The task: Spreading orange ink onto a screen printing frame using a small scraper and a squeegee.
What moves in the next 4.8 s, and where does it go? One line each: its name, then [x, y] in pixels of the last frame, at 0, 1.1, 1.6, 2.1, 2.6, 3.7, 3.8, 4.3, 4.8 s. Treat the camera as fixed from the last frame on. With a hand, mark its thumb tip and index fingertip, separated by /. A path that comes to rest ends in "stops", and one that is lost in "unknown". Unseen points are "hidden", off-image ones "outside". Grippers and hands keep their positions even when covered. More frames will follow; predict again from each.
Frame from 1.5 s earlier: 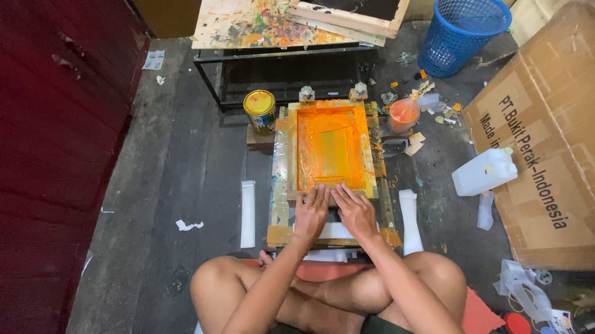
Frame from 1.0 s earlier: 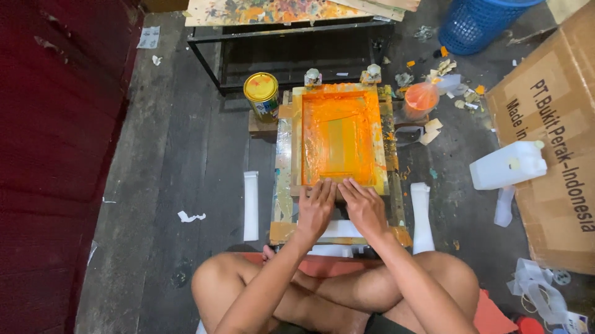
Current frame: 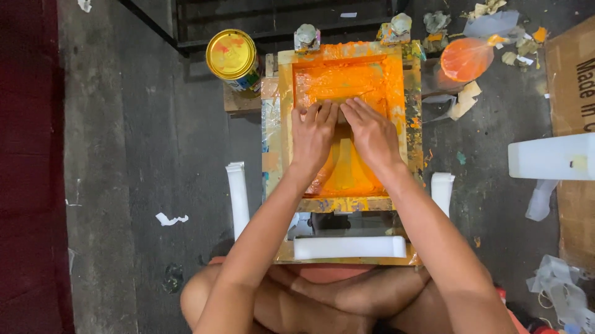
wooden-handled squeegee: [339, 112] [344, 204] [344, 215] [344, 211] [345, 209] [341, 108] [340, 109] [344, 162] [345, 192]
left hand: [326, 113]/[335, 106] [329, 207]/[333, 212] [337, 229]/[340, 222] [335, 226]/[342, 212] [332, 226]/[342, 213] [329, 112]/[337, 102] [329, 112]/[337, 103] [329, 163]/[332, 166] [332, 197]/[332, 192]
right hand: [359, 120]/[343, 108] [367, 219]/[349, 200] [365, 232]/[348, 212] [363, 229]/[350, 211] [361, 225]/[351, 209] [355, 119]/[346, 106] [355, 120]/[346, 105] [361, 168]/[346, 156] [362, 207]/[351, 189]

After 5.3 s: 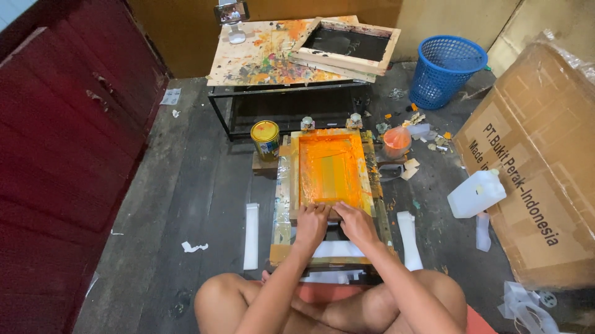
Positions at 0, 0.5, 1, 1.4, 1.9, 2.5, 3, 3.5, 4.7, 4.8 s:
wooden-handled squeegee: [332, 210] [331, 209] [331, 209] [330, 208] [328, 187] [326, 161] [331, 192] [334, 209] stops
left hand: [324, 214]/[328, 208] [325, 219]/[329, 207] [323, 218]/[328, 206] [323, 216]/[328, 206] [321, 188]/[326, 181] [319, 161]/[323, 156] [321, 193]/[323, 197] [325, 215]/[326, 214] [324, 218]/[331, 208] [325, 218]/[330, 208]
right hand: [343, 221]/[334, 206] [342, 224]/[333, 209] [341, 226]/[332, 209] [340, 222]/[332, 208] [338, 199]/[330, 187] [335, 166]/[330, 158] [341, 197]/[333, 190] [346, 219]/[339, 207] [342, 229]/[335, 211] [342, 231]/[335, 212]

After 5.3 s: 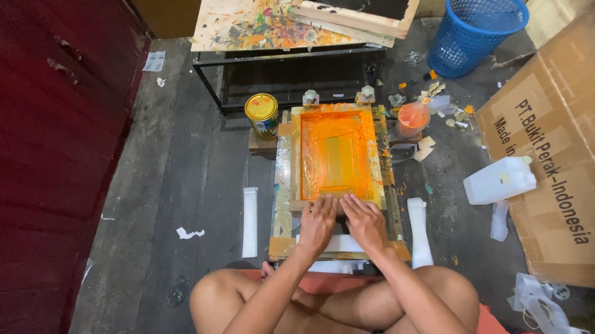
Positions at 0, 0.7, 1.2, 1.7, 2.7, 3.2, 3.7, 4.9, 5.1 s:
wooden-handled squeegee: [338, 202] [334, 149] [335, 155] [338, 199] [338, 204] [338, 202] [337, 201] [334, 148] [335, 162]
left hand: [331, 211]/[337, 199] [325, 150]/[331, 144] [325, 155]/[331, 152] [324, 204]/[328, 205] [330, 214]/[334, 201] [329, 212]/[336, 201] [328, 205]/[334, 198] [325, 146]/[330, 143] [324, 162]/[329, 160]
right hand: [348, 220]/[341, 202] [344, 159]/[336, 147] [346, 161]/[337, 152] [350, 203]/[339, 195] [352, 218]/[342, 205] [349, 216]/[340, 205] [350, 214]/[340, 203] [347, 158]/[337, 146] [349, 171]/[337, 162]

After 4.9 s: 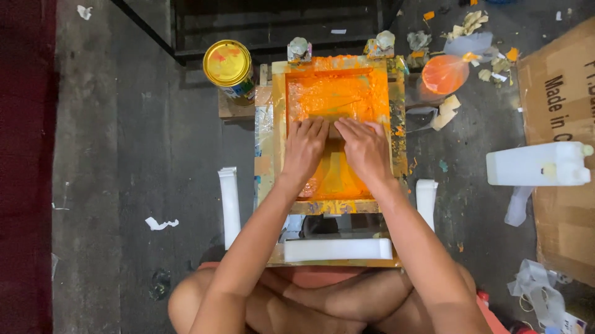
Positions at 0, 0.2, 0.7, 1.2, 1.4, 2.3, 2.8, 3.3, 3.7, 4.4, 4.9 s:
wooden-handled squeegee: [333, 129] [334, 149] [335, 202] [334, 207] [333, 208] [333, 211] [333, 206] [334, 160] [333, 122] [335, 176] [337, 203]
left hand: [320, 128]/[327, 123] [318, 150]/[325, 146] [319, 204]/[322, 207] [326, 222]/[329, 220] [325, 227]/[333, 216] [325, 223]/[333, 212] [326, 218]/[333, 204] [323, 166]/[332, 154] [322, 125]/[330, 116] [321, 178]/[326, 179] [319, 209]/[324, 214]
right hand: [349, 140]/[337, 125] [351, 159]/[336, 147] [351, 209]/[338, 195] [341, 216]/[336, 198] [341, 218]/[337, 203] [344, 219]/[336, 211] [345, 218]/[337, 206] [345, 175]/[337, 155] [349, 136]/[336, 118] [349, 181]/[337, 171] [352, 205]/[341, 193]

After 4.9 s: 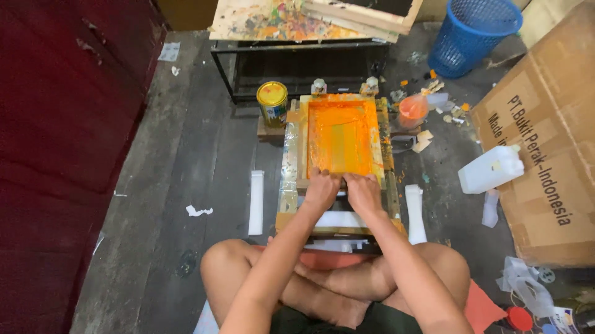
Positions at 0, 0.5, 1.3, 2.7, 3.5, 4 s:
wooden-handled squeegee: [342, 181] [341, 181] [341, 181] [338, 130] [341, 179] [339, 183]
left hand: [329, 183]/[332, 187] [336, 187]/[340, 182] [334, 187]/[341, 179] [331, 130]/[336, 125] [331, 183]/[334, 182] [331, 187]/[333, 185]
right hand: [354, 185]/[345, 176] [349, 192]/[342, 181] [350, 191]/[342, 180] [347, 138]/[340, 129] [351, 184]/[344, 177] [351, 191]/[342, 180]

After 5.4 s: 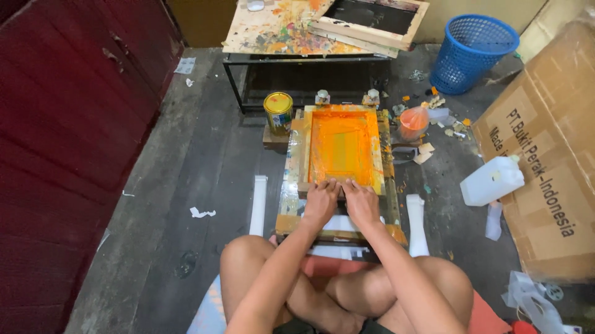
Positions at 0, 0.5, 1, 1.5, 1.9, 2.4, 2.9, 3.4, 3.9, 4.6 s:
wooden-handled squeegee: [341, 186] [342, 174] [336, 135] [338, 144] [340, 174] [340, 183] [340, 183] [340, 184] [340, 183] [341, 169]
left hand: [334, 201]/[338, 185] [336, 177]/[339, 171] [329, 137]/[334, 131] [333, 143]/[337, 140] [333, 179]/[336, 176] [335, 188]/[330, 188] [333, 191]/[337, 182] [333, 193]/[338, 182] [332, 190]/[338, 180] [332, 170]/[338, 163]
right hand: [351, 201]/[344, 185] [351, 185]/[343, 172] [346, 141]/[337, 132] [349, 147]/[340, 139] [352, 176]/[343, 171] [353, 188]/[345, 179] [350, 192]/[342, 181] [348, 196]/[342, 183] [347, 196]/[342, 182] [350, 178]/[342, 166]

